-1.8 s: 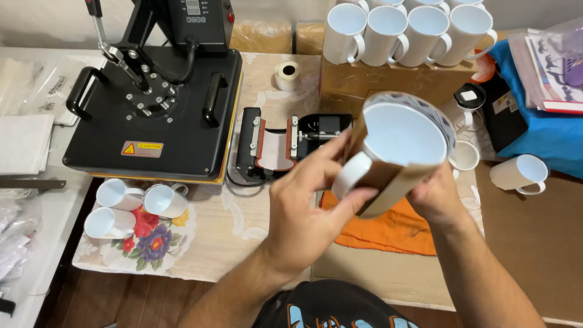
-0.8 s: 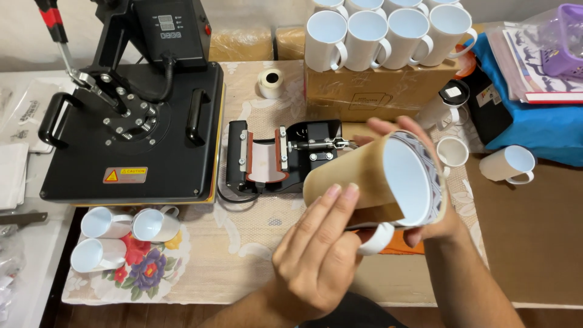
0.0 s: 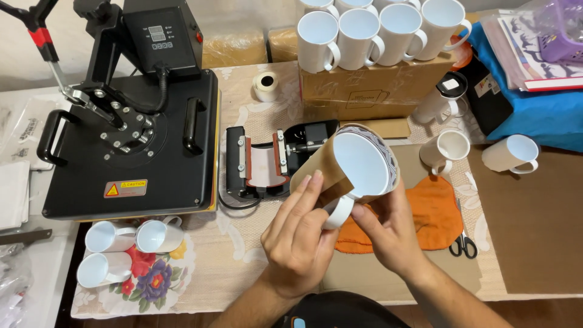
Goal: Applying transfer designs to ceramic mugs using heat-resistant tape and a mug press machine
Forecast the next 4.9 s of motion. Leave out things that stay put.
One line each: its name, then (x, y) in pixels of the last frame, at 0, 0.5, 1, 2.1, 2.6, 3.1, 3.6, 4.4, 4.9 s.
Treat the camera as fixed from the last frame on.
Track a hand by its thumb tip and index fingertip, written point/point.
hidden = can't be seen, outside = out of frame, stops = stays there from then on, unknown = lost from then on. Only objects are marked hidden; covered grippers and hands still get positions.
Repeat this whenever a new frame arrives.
white mug wrapped in brown sheets: (346, 173) (339, 178) (336, 190) (342, 205) (344, 208) (335, 200) (328, 196) (351, 213) (358, 218)
left hand: (316, 206)/(325, 219) (337, 202)/(312, 208) (323, 205)/(303, 209) (319, 196)/(297, 194) (321, 199)/(297, 195) (314, 196)/(292, 193) (322, 202)/(300, 200) (358, 245)/(339, 237) (371, 248)/(357, 256)
right hand: (355, 209)/(373, 158) (363, 198)/(374, 171) (415, 205)/(412, 203) (374, 194)/(376, 181) (375, 194)/(379, 189) (365, 197)/(362, 168) (352, 196)/(351, 182) (380, 230)/(371, 223) (392, 231)/(383, 226)

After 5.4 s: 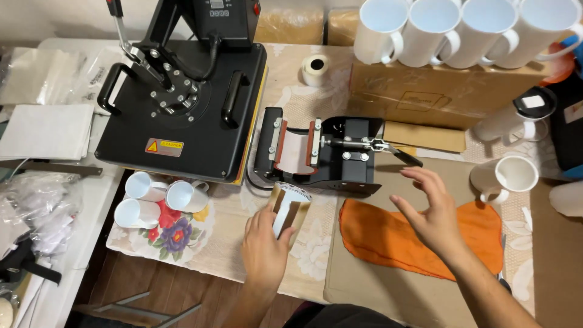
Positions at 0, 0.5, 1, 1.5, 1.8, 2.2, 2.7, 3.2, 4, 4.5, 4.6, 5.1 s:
white mug wrapped in brown sheets: (288, 210) (292, 200) (293, 192) (292, 191) (292, 178) (290, 158) (290, 150) stops
black-handled mug press lever: (406, 158) (406, 158) (406, 158) (406, 158) (406, 158) (406, 158) (406, 158) (408, 161) (437, 147) (440, 138) (442, 136) (410, 118)
left hand: (294, 230)/(275, 215) (300, 206)/(282, 199) (300, 198)/(282, 189) (301, 195)/(282, 185) (300, 180)/(283, 170) (297, 165)/(286, 156) (297, 153)/(285, 144) (300, 149)/(287, 128) (297, 148)/(289, 131) (293, 137)/(286, 129) stops
right hand: (394, 198)/(401, 175) (410, 187)/(410, 172) (415, 185)/(413, 175) (414, 189)/(412, 180) (413, 190)/(411, 180) (413, 192)/(411, 182) (412, 172)/(403, 180) (412, 160)/(408, 163) (431, 145)/(450, 149) (429, 140)/(458, 142) (430, 140)/(458, 141) (387, 125)/(407, 116)

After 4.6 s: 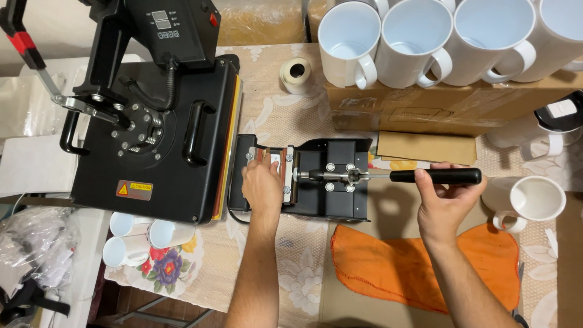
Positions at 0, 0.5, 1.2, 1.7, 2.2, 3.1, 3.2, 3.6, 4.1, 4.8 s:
black-handled mug press lever: (434, 176) (387, 167) (310, 160) (309, 161) (306, 172) stops
left hand: (274, 163)/(269, 156) (274, 166)/(265, 156) (274, 165)/(237, 145) (275, 165)/(241, 144) (276, 182)/(252, 169) (295, 216)/(289, 215) (291, 216)/(289, 217) (288, 224)/(285, 227) (293, 252)/(284, 230) (290, 248)/(279, 222)
right hand: (422, 171)/(457, 172) (367, 162)/(388, 157) (306, 166)/(301, 159) (304, 165)/(301, 161) (323, 198)/(316, 157) (422, 291)/(437, 267) (422, 290)/(437, 266) (423, 285)/(438, 261) (294, 239)/(301, 241) (286, 219)/(291, 223)

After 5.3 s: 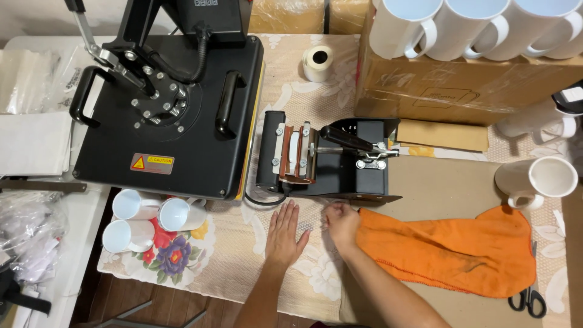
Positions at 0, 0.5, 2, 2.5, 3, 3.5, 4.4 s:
left hand: (311, 231)/(298, 206) (370, 269)/(363, 231) outside outside (576, 258)/(555, 218) (567, 279)/(540, 234) (433, 208)/(438, 187)
right hand: (328, 209)/(327, 210) (381, 274)/(383, 276) outside outside outside outside/(558, 188) (493, 279)/(487, 249)

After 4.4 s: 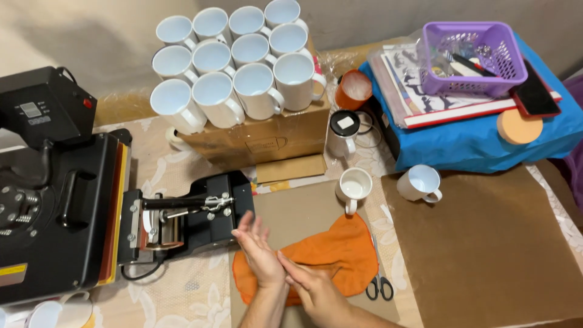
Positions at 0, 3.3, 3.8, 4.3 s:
roll of white labels: (177, 138) (178, 125) (195, 133) (180, 126)
left hand: (236, 234)/(252, 214) (174, 129)/(170, 120) (187, 129)/(181, 121) (164, 122)/(170, 116)

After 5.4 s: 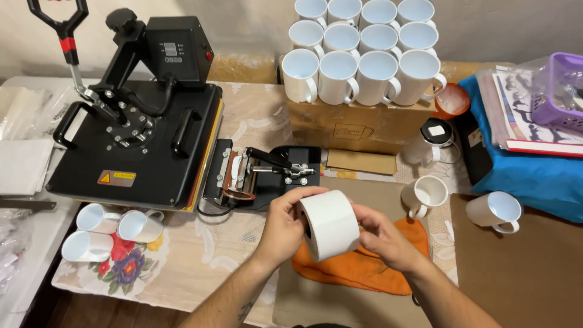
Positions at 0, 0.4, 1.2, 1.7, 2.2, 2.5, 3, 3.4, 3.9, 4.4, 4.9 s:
roll of white labels: (329, 224) (330, 226) (328, 216) (327, 224) (327, 227) (338, 213) (325, 224) (321, 219) (325, 231) (332, 254) (325, 261)
left hand: (311, 217)/(325, 192) (311, 216)/(334, 211) (315, 214)/(320, 191) (299, 223)/(323, 204) (322, 226)/(310, 190) (349, 257)/(319, 185) (337, 256)/(321, 191) (317, 248)/(302, 190) (326, 260)/(322, 218) (321, 265)/(331, 224) (321, 277)/(337, 228)
right hand: (360, 238)/(328, 209) (341, 220)/(328, 226) (347, 211)/(326, 210) (336, 224)/(319, 223) (351, 217)/(330, 217) (367, 203)/(336, 200) (359, 208)/(328, 208) (336, 245)/(325, 217) (340, 256)/(325, 228) (336, 265)/(344, 267) (327, 272)/(347, 271)

